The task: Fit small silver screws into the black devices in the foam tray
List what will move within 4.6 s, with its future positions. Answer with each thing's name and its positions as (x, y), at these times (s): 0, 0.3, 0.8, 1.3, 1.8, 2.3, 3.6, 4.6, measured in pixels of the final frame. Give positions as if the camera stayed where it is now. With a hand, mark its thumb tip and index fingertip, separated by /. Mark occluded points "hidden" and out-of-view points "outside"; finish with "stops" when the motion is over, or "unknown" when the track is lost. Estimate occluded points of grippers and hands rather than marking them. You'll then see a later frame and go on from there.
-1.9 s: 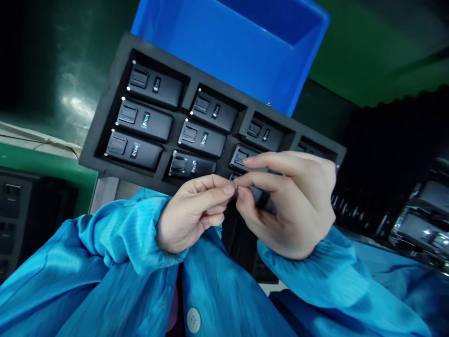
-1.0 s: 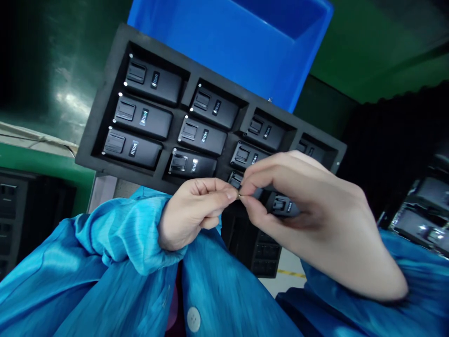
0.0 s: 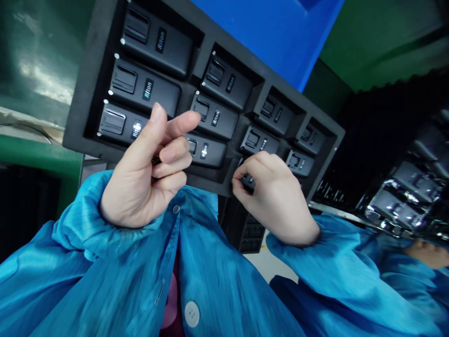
pile of small silver screws: hidden (163, 161) (201, 178) (221, 184) (222, 186) (213, 183) (210, 180) hidden
small silver screw: hidden hidden (216, 166) (234, 174) (232, 179) (270, 170) hidden hidden
left hand: (159, 104)/(191, 121) (171, 104)/(199, 123) (208, 126)/(256, 129) (227, 134)/(277, 154) (224, 142)/(277, 168) (215, 134)/(270, 139) (210, 132)/(263, 136) (258, 156)/(269, 170)
right hand: (240, 177)/(237, 182) (239, 177)/(246, 177) (274, 165)/(279, 170) (245, 168)/(237, 177) (244, 175)/(235, 178) (273, 166)/(270, 169) (248, 175)/(244, 175) (256, 162)/(260, 168)

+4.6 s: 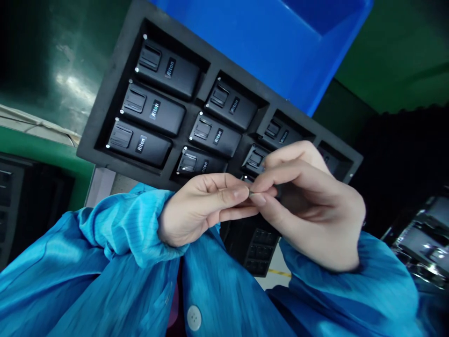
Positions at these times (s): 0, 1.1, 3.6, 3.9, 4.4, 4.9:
pile of small silver screws: hidden hidden (194, 193) (203, 198) (207, 201) (207, 201)
small silver screw: (250, 192) (266, 208) hidden hidden hidden hidden
left hand: (251, 182)/(262, 196) (270, 204)/(258, 206) (194, 145)/(252, 148) (200, 151)/(261, 157) (211, 163)/(264, 154) (212, 164)/(265, 164)
right hand: (251, 186)/(254, 193) (262, 203)/(275, 216) (255, 183)/(253, 182) (221, 187)/(221, 194) (214, 185)/(212, 191) (219, 183)/(216, 192)

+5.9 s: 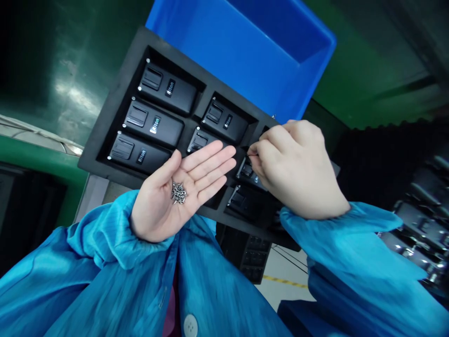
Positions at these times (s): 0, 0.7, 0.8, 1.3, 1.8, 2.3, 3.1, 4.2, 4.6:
pile of small silver screws: (179, 193) (181, 193) (181, 193) (188, 195) (200, 204) (205, 204) (210, 204) (195, 206) (192, 206)
left hand: (180, 149)/(211, 141) (183, 148)/(216, 143) (182, 148)/(214, 143) (188, 150)/(222, 145) (201, 163)/(246, 162) (208, 170)/(243, 167) (214, 180)/(244, 180) (208, 167)/(247, 170) (206, 167)/(245, 169)
right hand: (252, 149)/(251, 161) (250, 150)/(251, 163) (248, 151)/(249, 161) (255, 170)/(244, 158) (211, 199)/(210, 204) (216, 194)/(214, 210) (215, 206)/(216, 197) (259, 150)/(254, 161) (259, 150)/(255, 155)

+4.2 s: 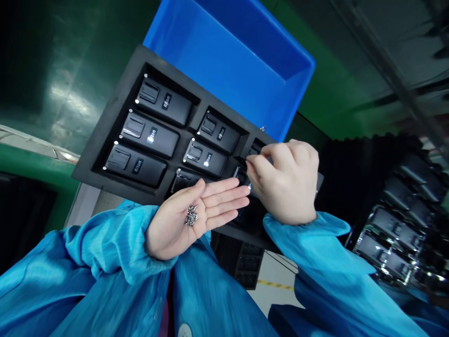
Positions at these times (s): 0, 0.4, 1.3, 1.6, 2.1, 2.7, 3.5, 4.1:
pile of small silver screws: (191, 216) (188, 216) (190, 214) (190, 215) (185, 211) (171, 200) (166, 195) (172, 200)
black rectangular device: (240, 180) (240, 180) (240, 180) (240, 180) (240, 180) (240, 180) (245, 190) (239, 190)
small silver screw: (245, 161) (245, 161) (241, 159) (242, 162) (245, 159) (237, 160) (235, 160) (234, 169)
left hand: (203, 177)/(240, 181) (201, 178)/(238, 181) (202, 175)/(242, 179) (202, 176)/(240, 180) (199, 173)/(226, 169) (182, 160)/(200, 151) (177, 154)/(197, 145) (176, 157)/(217, 157)
right hand: (251, 160)/(246, 170) (251, 160)/(247, 165) (249, 160)/(248, 162) (250, 160)/(249, 162) (256, 162)/(252, 162) (251, 170)/(242, 166) (248, 192)/(249, 183) (244, 166)/(240, 170)

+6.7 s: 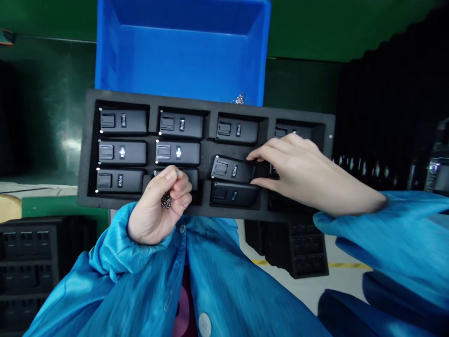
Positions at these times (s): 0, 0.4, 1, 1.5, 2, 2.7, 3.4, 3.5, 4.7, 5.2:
pile of small silver screws: (166, 200) (167, 202) (166, 203) (174, 205) (186, 216) (175, 216) (158, 208) (159, 207) (165, 203) (174, 207)
black rectangular device: (233, 169) (232, 169) (232, 161) (240, 163) (228, 169) stops
small silver screw: hidden hidden hidden hidden (211, 192) (228, 145) (217, 143) (216, 143) hidden hidden
left hand: (182, 168)/(172, 178) (185, 171)/(173, 179) (181, 172)/(173, 179) (197, 175)/(187, 182) (211, 183)/(208, 195) (194, 180)/(209, 182) (169, 171)/(180, 177) (168, 172)/(178, 177) (153, 165)/(184, 158) (161, 170)/(191, 165)
right hand: (247, 175)/(248, 161) (252, 170)/(244, 155) (245, 165)/(217, 165) (244, 172)/(238, 150) (223, 187)/(221, 193) (236, 143)/(230, 153) (222, 137)/(221, 143) (222, 137)/(221, 144) (226, 153)/(214, 147) (171, 194)/(171, 199)

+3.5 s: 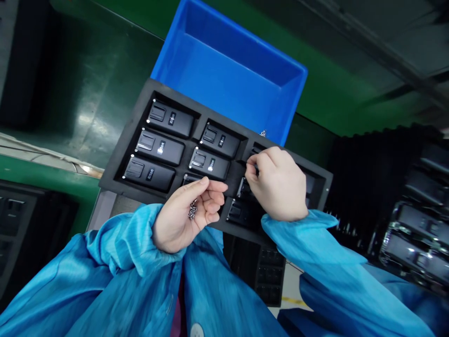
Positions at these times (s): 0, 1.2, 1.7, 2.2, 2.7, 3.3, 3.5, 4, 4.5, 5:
pile of small silver screws: (192, 210) (195, 206) (203, 212) (203, 211) (205, 213) (207, 211) (203, 210) (194, 205) stops
small silver screw: hidden hidden hidden hidden hidden hidden (239, 200) (258, 143) (254, 144) hidden
left hand: (208, 178)/(223, 187) (190, 166)/(232, 171) (193, 173)/(241, 179) (189, 171)/(241, 174) (197, 174)/(239, 176) (195, 173)/(241, 174) (193, 171)/(236, 171) (186, 167)/(220, 168) (186, 167)/(218, 167) (186, 167)/(216, 167)
right hand: (255, 161)/(248, 166) (264, 178)/(254, 169) (213, 201)/(210, 205) (210, 214)/(210, 218) (209, 213)/(209, 218) (213, 212)/(215, 220) (247, 194)/(248, 202) (267, 146)/(261, 148) (260, 142)/(253, 146) (262, 154)/(253, 145)

